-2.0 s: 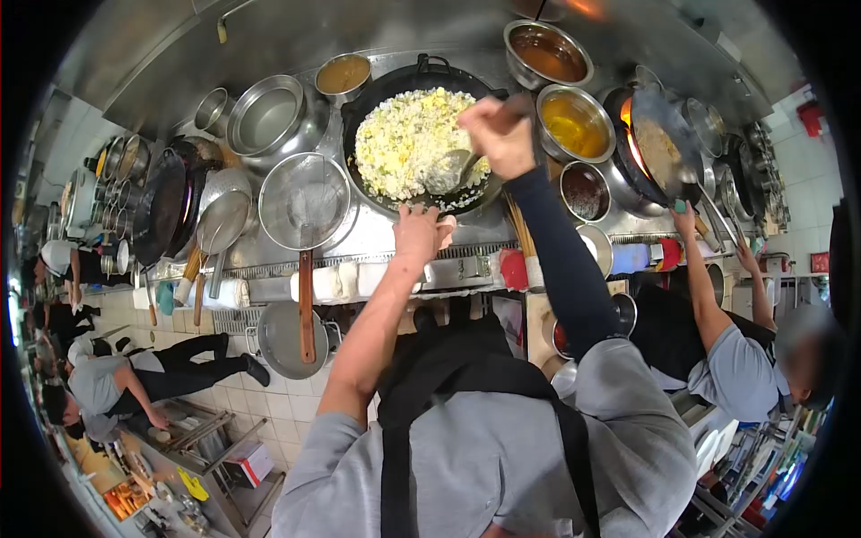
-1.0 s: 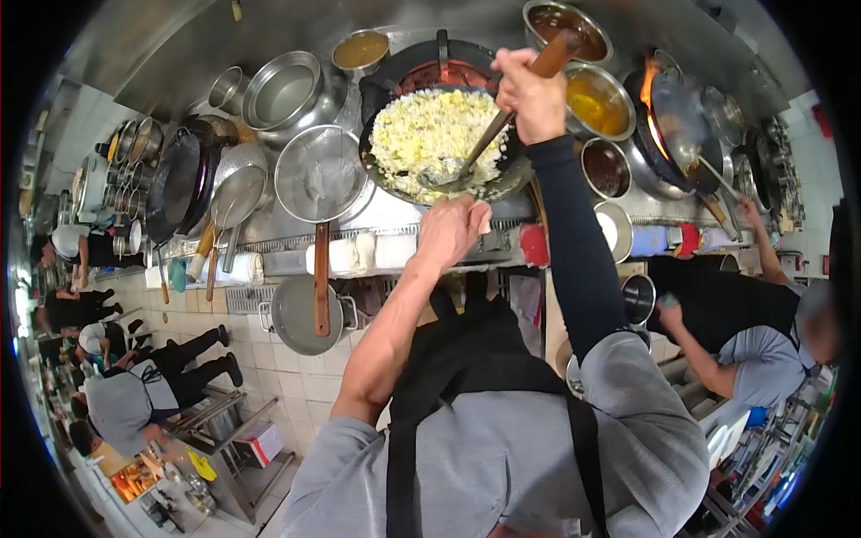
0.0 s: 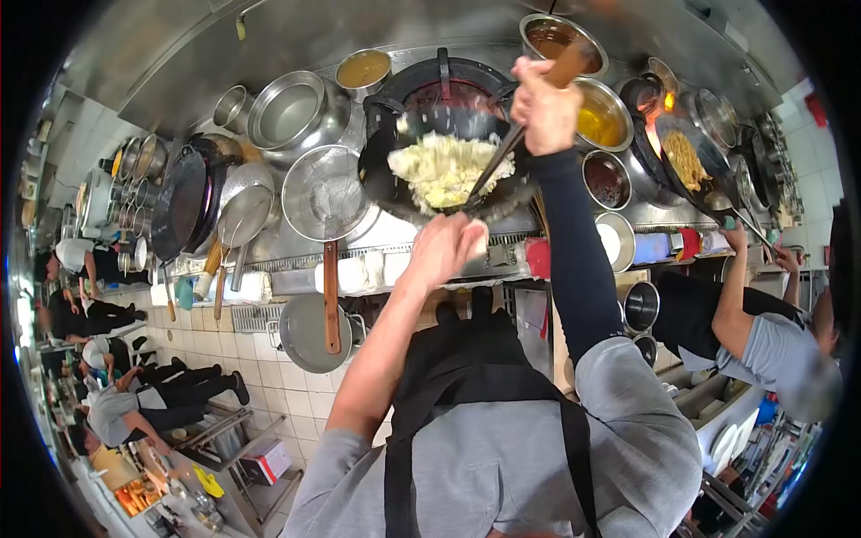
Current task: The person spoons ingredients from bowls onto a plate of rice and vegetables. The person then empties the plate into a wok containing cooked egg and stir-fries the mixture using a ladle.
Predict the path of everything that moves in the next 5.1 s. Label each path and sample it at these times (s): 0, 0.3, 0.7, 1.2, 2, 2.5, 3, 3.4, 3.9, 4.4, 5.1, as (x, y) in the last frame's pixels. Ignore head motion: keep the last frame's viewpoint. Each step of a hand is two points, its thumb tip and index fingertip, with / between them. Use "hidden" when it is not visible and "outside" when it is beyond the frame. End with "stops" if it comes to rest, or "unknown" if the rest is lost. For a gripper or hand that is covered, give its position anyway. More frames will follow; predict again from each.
black wok of fried rice: (447, 164) (449, 161) (447, 136) (447, 135) (448, 134) (448, 135) (450, 134) (446, 134) (447, 135) (450, 135) (456, 131)
steel ladle with wooden handle: (507, 145) (519, 104) (474, 98) (467, 86) (478, 68) (461, 84) (448, 110) (479, 127) (515, 124) (548, 89) (486, 157)
small pink cloth: (478, 239) (474, 254) (481, 214) (480, 210) (477, 209) (477, 210) (476, 210) (476, 211) (477, 211) (475, 212) (461, 220)
left hand: (480, 237)/(465, 242) (475, 253)/(464, 255) (485, 213)/(474, 217) (484, 213)/(474, 220) (482, 209)/(469, 218) (481, 209)/(471, 216) (481, 210)/(471, 217) (481, 211)/(471, 218) (482, 213)/(471, 218) (481, 213)/(470, 217) (442, 215)/(451, 217)
right hand: (519, 65)/(520, 74) (542, 47)/(537, 54) (464, 49)/(469, 55) (459, 47)/(460, 53) (464, 18)/(465, 25) (442, 30)/(445, 37) (437, 54)/(438, 65) (467, 74)/(468, 80) (507, 91)/(505, 98) (531, 55)/(529, 62) (470, 172)/(476, 155)

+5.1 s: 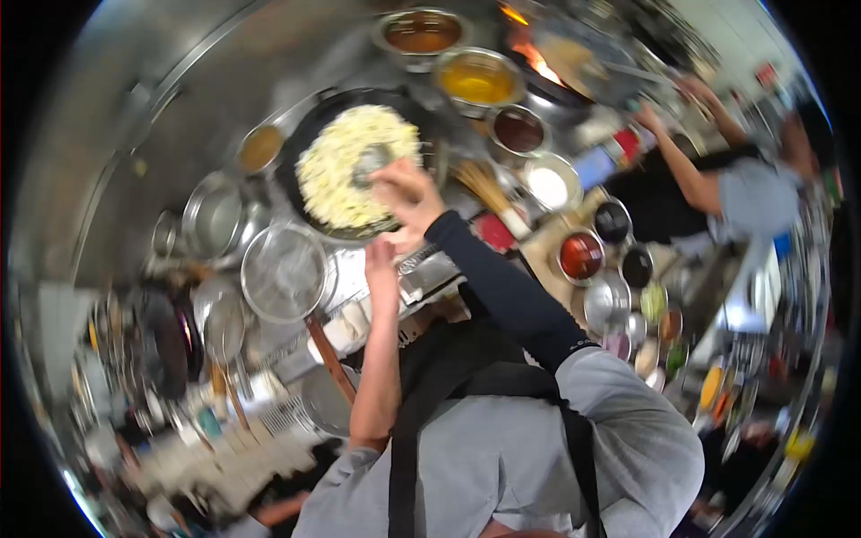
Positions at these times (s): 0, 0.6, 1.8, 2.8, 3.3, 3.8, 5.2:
steel ladle with wooden handle: (385, 175) (434, 232) (326, 272) (333, 225) (434, 221) (453, 234) (381, 173)
seasoning shaker bottle: hidden hidden (514, 221) (454, 201) (605, 255) hidden hidden
left hand: (383, 242)/(392, 240) (437, 223)/(451, 214) (354, 305)/(351, 302) (353, 259)/(338, 245) (463, 247)/(459, 232) (536, 318)/(534, 308) (421, 294)/(413, 290)
right hand: (383, 193)/(379, 176) (707, 513)/(718, 513) (505, 260)/(523, 216) (456, 233)/(470, 221) (578, 326)/(621, 251) unknown

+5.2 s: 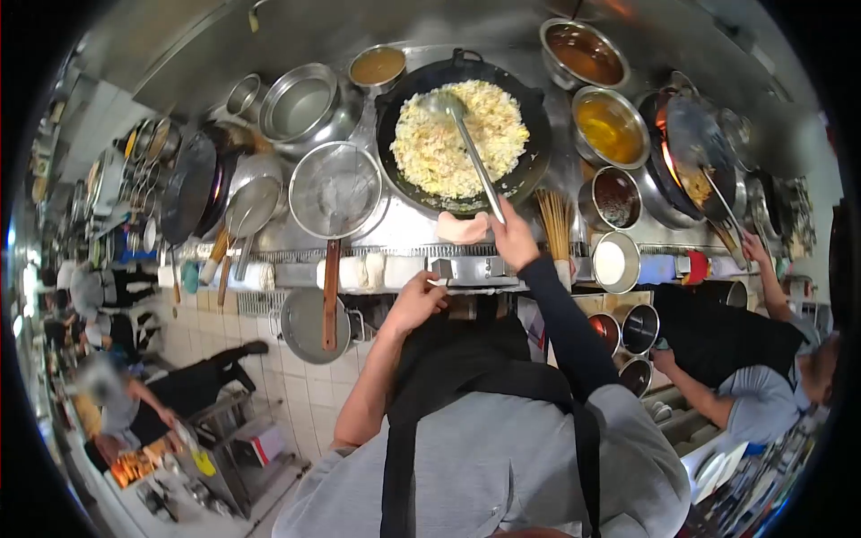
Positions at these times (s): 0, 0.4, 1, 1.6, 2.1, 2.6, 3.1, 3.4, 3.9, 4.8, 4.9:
black wok of fried rice: (461, 136) (461, 136) (466, 139) (458, 187) (460, 140) (461, 140) (462, 138) (463, 139) (461, 179) (460, 140) (462, 137)
steel ladle with wooden handle: (478, 164) (480, 211) (502, 204) (507, 218) (507, 187) (511, 201) (531, 215) (535, 213) (516, 266) (496, 171) (472, 185)
small pink cloth: (461, 227) (461, 227) (483, 224) (480, 286) (475, 224) (457, 223) (471, 222) (473, 220) (477, 240) (471, 223) (471, 223)
left hand: (445, 290)/(441, 281) (451, 277)/(443, 269) (485, 225)/(475, 226) (484, 283)/(474, 286) (470, 230)/(466, 224) (414, 342)/(403, 329) (463, 233)/(462, 217) (474, 226)/(467, 225) (482, 237)/(468, 247) (474, 223)/(462, 229) (475, 223)/(462, 229)
right hand: (492, 217)/(498, 195) (519, 261)/(516, 233) (523, 248)/(525, 222) (537, 274)/(538, 250) (534, 224)/(537, 206) (531, 249)/(534, 238) (551, 246)/(539, 244) (547, 236)/(537, 233) (548, 315)/(539, 300) (509, 220)/(517, 198) (498, 235)/(504, 213)

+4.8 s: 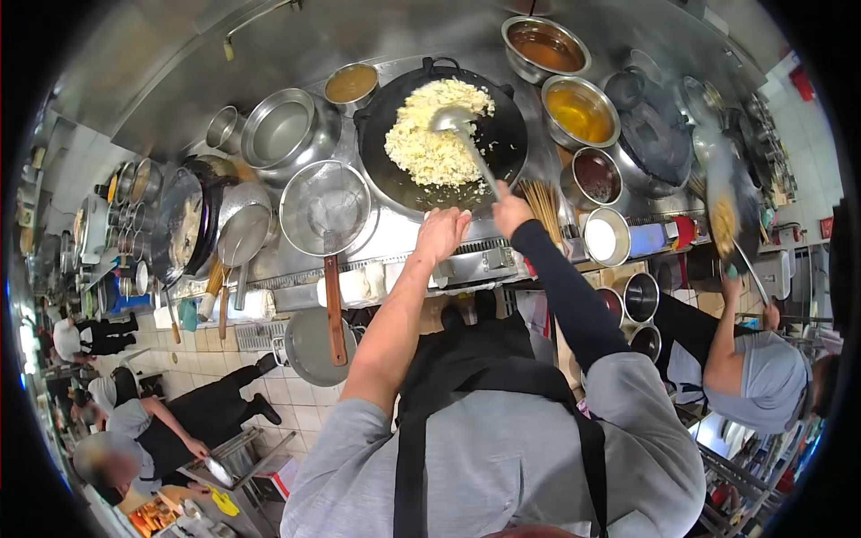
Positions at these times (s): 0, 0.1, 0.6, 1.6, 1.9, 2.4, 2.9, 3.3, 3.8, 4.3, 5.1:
steel ladle with wooden handle: (482, 164) (461, 180) (467, 201) (495, 142) (475, 103) (470, 88) (470, 94) (444, 99) (425, 117) (442, 146) (487, 142)
left hand: (468, 217)/(456, 225) (468, 217)/(456, 225) (471, 221)/(460, 227) (472, 215)/(462, 221) (456, 267)/(449, 255) (400, 397)/(400, 399) (380, 358)/(382, 356) (396, 385)/(400, 382) (404, 366)/(404, 368) (467, 234)/(469, 216) (465, 222)/(463, 219)
right hand: (500, 210)/(504, 188) (492, 226)/(494, 204) (498, 241)/(496, 216) (495, 109)/(504, 122) (461, 35)/(476, 52) (444, 35)/(459, 53) (449, 31)/(461, 41) (440, 42)/(454, 59) (424, 63)/(441, 84) (427, 92)/(445, 111) (481, 93)/(494, 112)

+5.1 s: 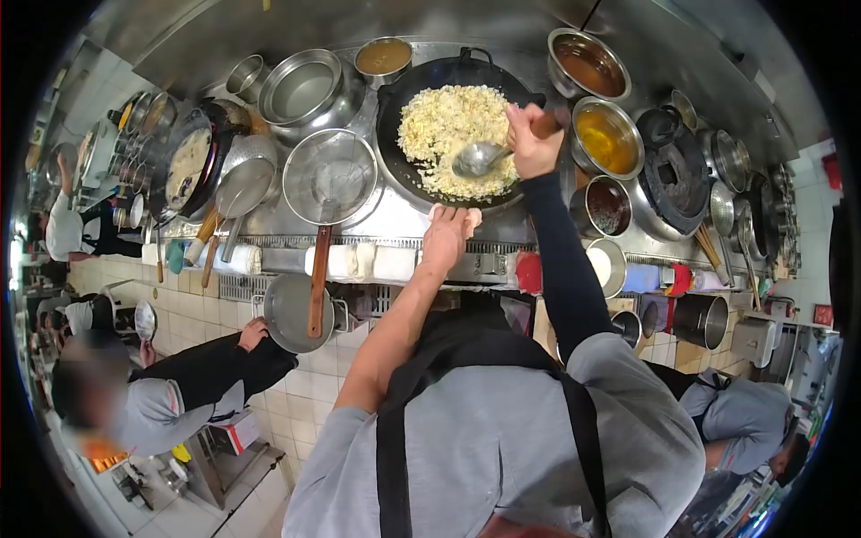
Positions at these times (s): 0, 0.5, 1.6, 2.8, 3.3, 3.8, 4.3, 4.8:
steel ladle with wooden handle: (507, 152) (513, 175) (491, 110) (498, 87) (456, 96) (465, 142) (528, 131) (550, 138)
right hand: (513, 101)/(522, 123) (523, 120)/(533, 142) (509, 52)/(521, 67) (500, 27)/(509, 44) (460, 45)/(469, 68) (472, 93)/(483, 116) (524, 85)/(526, 105) (536, 107)/(542, 126)

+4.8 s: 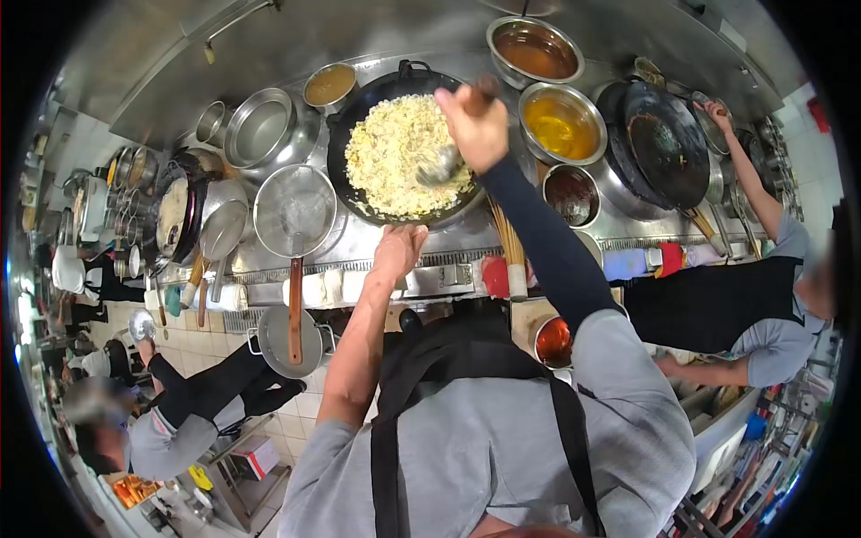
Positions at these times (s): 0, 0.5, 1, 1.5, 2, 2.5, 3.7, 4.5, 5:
black wok of fried rice: (408, 148) (409, 151) (385, 199) (386, 186) (385, 186) (390, 155) stops
steel ladle with wooden handle: (456, 145) (460, 108) (408, 180) (403, 191) (416, 173) (434, 122) (386, 111) (365, 163) (373, 186)
small pink cloth: (420, 234) (417, 238) (420, 257) (421, 267) (417, 274) (419, 239) stops
left hand: (424, 232)/(414, 237) (422, 232)/(411, 243) (424, 255)/(412, 264) (427, 272)/(417, 271) (421, 278)/(411, 280) (423, 238)/(415, 240) stops
right hand: (434, 116)/(446, 135) (446, 60)/(464, 82) (394, 100)/(413, 120) (405, 116)/(423, 135) (436, 100)/(449, 123) (423, 56)/(441, 74) (382, 55)/(394, 72) (355, 106)/(372, 125) (369, 133)/(388, 156)

